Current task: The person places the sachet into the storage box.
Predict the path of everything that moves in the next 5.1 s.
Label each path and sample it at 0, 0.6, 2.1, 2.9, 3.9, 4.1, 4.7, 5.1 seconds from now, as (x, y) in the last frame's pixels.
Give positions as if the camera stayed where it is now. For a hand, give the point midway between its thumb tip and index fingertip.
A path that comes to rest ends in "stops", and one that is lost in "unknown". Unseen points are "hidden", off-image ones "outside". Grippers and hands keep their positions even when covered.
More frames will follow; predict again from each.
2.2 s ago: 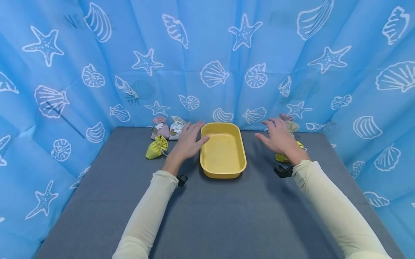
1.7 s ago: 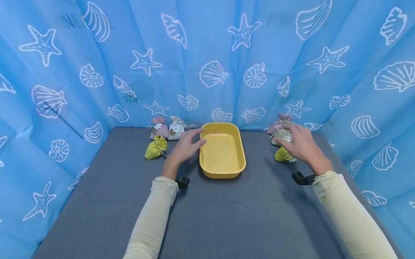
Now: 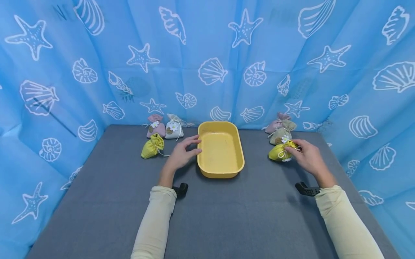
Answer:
yellow fabric sachet: (281, 152) (273, 141) (228, 125) (224, 130) stops
right hand: (292, 144) (283, 132) (233, 116) (231, 121) (283, 119) (291, 122) (291, 128) (287, 137)

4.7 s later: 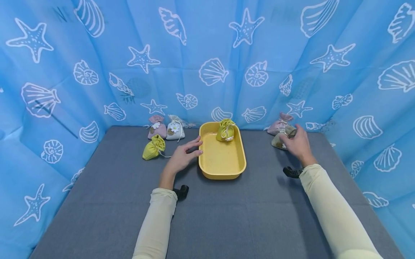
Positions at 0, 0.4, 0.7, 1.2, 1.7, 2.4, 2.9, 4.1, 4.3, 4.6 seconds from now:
gray-green fabric sachet: (281, 140) (280, 141) (279, 140) (274, 128) (251, 124) (228, 138) (227, 144) stops
right hand: (293, 128) (290, 137) (287, 133) (280, 118) (257, 113) (230, 131) (228, 135) (268, 126) (280, 124) (283, 122)

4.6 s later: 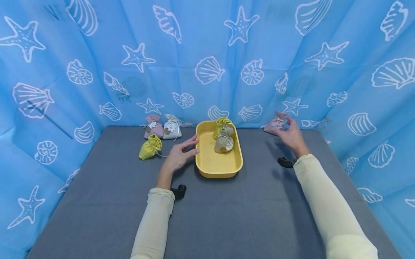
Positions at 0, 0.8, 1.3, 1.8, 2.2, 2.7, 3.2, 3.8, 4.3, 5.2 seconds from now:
pink fabric sachet: (275, 124) (273, 127) (270, 130) (263, 134) (255, 128) (245, 129) (231, 139) (226, 149) (224, 154) (225, 153)
left hand: (202, 145) (202, 145) (202, 145) (202, 145) (202, 146) (202, 145) (202, 145) (203, 145) (203, 146) (190, 134)
right hand: (279, 120) (283, 124) (278, 128) (274, 125) (267, 120) (256, 118) (243, 129) (234, 143) (231, 145) (244, 154)

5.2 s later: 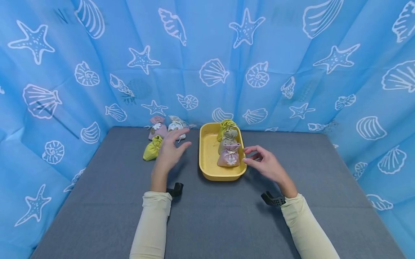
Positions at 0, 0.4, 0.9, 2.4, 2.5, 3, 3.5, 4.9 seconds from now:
yellow fabric sachet: (152, 150) (152, 150) (161, 144) (180, 127) (183, 125) (206, 123) (213, 126) (211, 134)
left hand: (194, 136) (178, 133) (169, 138) (178, 113) (182, 111) (208, 108) (216, 113) (203, 116)

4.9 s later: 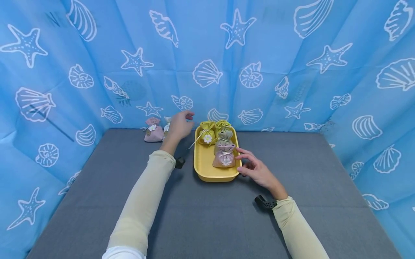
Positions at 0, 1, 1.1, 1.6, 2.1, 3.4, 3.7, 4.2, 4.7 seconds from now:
white fabric sachet: (167, 129) (173, 130) (173, 130) (174, 135) (174, 139) (205, 132) (207, 135) (210, 141) (209, 149)
left hand: (198, 117) (178, 122) (177, 122) (174, 124) (176, 129) (209, 122) (213, 128) (217, 132) (216, 141)

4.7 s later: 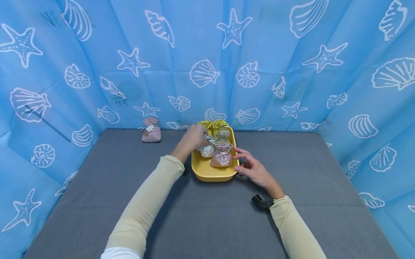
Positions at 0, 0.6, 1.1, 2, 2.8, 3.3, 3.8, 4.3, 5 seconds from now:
pink fabric sachet: (151, 132) (151, 132) (151, 132) (152, 132) (157, 137) (158, 140) (168, 132) (182, 139) (200, 149)
left hand: (213, 141) (208, 133) (180, 125) (154, 124) (157, 128) (160, 133) (171, 127) (186, 133) (205, 144)

